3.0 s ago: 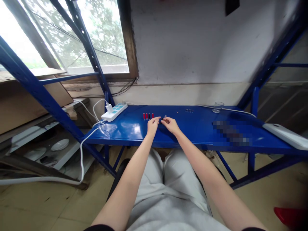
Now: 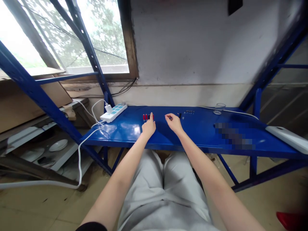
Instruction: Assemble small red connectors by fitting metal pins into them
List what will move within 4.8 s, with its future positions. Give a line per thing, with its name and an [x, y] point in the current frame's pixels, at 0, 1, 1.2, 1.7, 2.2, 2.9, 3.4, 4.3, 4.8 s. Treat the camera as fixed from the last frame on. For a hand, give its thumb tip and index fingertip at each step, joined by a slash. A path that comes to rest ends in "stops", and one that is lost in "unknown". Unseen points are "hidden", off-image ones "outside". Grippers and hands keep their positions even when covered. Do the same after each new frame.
small red connector: [153, 117] [161, 116] [164, 119] [162, 120] [163, 121] [160, 119] [164, 122] stops
left hand: [155, 122]/[152, 113] [158, 115]/[160, 114] [160, 117]/[163, 116] [161, 118]/[163, 118] [161, 119]/[163, 119] [157, 116]/[159, 120] [163, 119]/[163, 121] stops
right hand: [167, 117]/[165, 117] [168, 119]/[166, 119] [169, 117]/[168, 118] [167, 118]/[168, 124] [167, 118]/[169, 124] [169, 118]/[170, 124] [166, 119]/[166, 121] [162, 124]/[162, 125] [161, 126]/[163, 126]

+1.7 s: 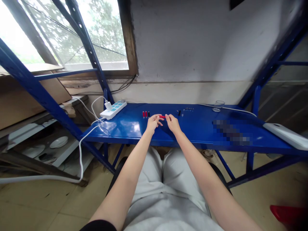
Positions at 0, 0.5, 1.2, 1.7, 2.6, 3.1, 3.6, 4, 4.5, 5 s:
small red connector: [162, 117] [162, 117] [160, 116] [163, 119] [162, 119] [161, 120] [177, 115] [181, 114] stops
right hand: [166, 115]/[168, 121] [167, 115]/[168, 121] [168, 114]/[169, 120] [165, 116]/[165, 118] [161, 121]/[161, 122] [160, 122]/[162, 123] [174, 117]/[176, 118] [180, 116]/[181, 117] stops

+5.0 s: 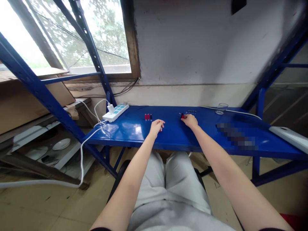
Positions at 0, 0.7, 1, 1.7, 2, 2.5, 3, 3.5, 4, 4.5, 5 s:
small black connector: [151, 117] [151, 117] [151, 117] [151, 117] [151, 117] [151, 117] [152, 116] [152, 116] [164, 118] [165, 119] [166, 119]
left hand: [163, 122]/[165, 123] [163, 122]/[165, 123] [163, 122]/[165, 123] [162, 122]/[165, 123] [160, 122]/[161, 122] [152, 121]/[151, 114] [153, 121]/[150, 112] [154, 119]/[156, 117] [162, 118]/[162, 117] [165, 120]/[165, 119] [164, 120]/[165, 119]
right hand: [182, 119]/[183, 118] [185, 119]/[187, 120] [184, 119]/[186, 119] [184, 120]/[186, 119] [187, 122]/[188, 120] [173, 115]/[171, 116] [170, 119]/[168, 120] [169, 120]/[168, 121] [169, 119]/[169, 120] [170, 119]/[170, 123] [170, 119]/[170, 123]

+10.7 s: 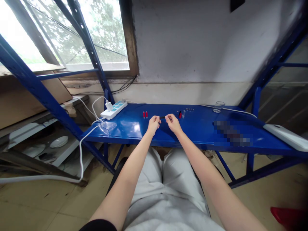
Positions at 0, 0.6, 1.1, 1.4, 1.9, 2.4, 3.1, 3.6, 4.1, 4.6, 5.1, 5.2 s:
left hand: [159, 116]/[160, 119] [159, 116]/[159, 121] [160, 116]/[160, 119] [160, 117]/[161, 117] [159, 117]/[160, 120] [158, 115]/[159, 122] [156, 115]/[158, 119] [153, 114]/[155, 119] [161, 117]/[162, 121] stops
right hand: [166, 117]/[166, 118] [166, 117]/[166, 120] [168, 116]/[167, 117] [168, 116]/[168, 119] [167, 117]/[167, 120] [167, 117]/[167, 120] [167, 117]/[167, 117] [168, 117]/[166, 117] [165, 118]/[164, 118] [163, 121]/[163, 122] stops

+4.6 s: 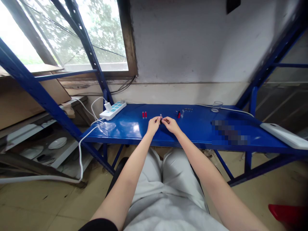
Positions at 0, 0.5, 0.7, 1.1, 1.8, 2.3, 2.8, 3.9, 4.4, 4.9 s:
small black connector: [161, 119] [162, 119] [161, 119] [180, 115] [181, 116] stops
left hand: [160, 117]/[162, 118] [161, 119]/[163, 117] [159, 118]/[161, 116] [159, 120]/[161, 119] [159, 120]/[160, 119] [159, 120]/[161, 120] [159, 120]/[161, 120] [159, 120]/[160, 120] [158, 120]/[160, 119] [153, 117]/[149, 109]
right hand: [162, 121]/[162, 122] [161, 123]/[162, 123] [162, 122]/[162, 123] [179, 116]/[179, 118] [179, 117]/[180, 119] [179, 118]/[181, 119] [184, 120]/[183, 119] [182, 120]/[183, 120] [169, 112]/[168, 114] [167, 116]/[166, 119]

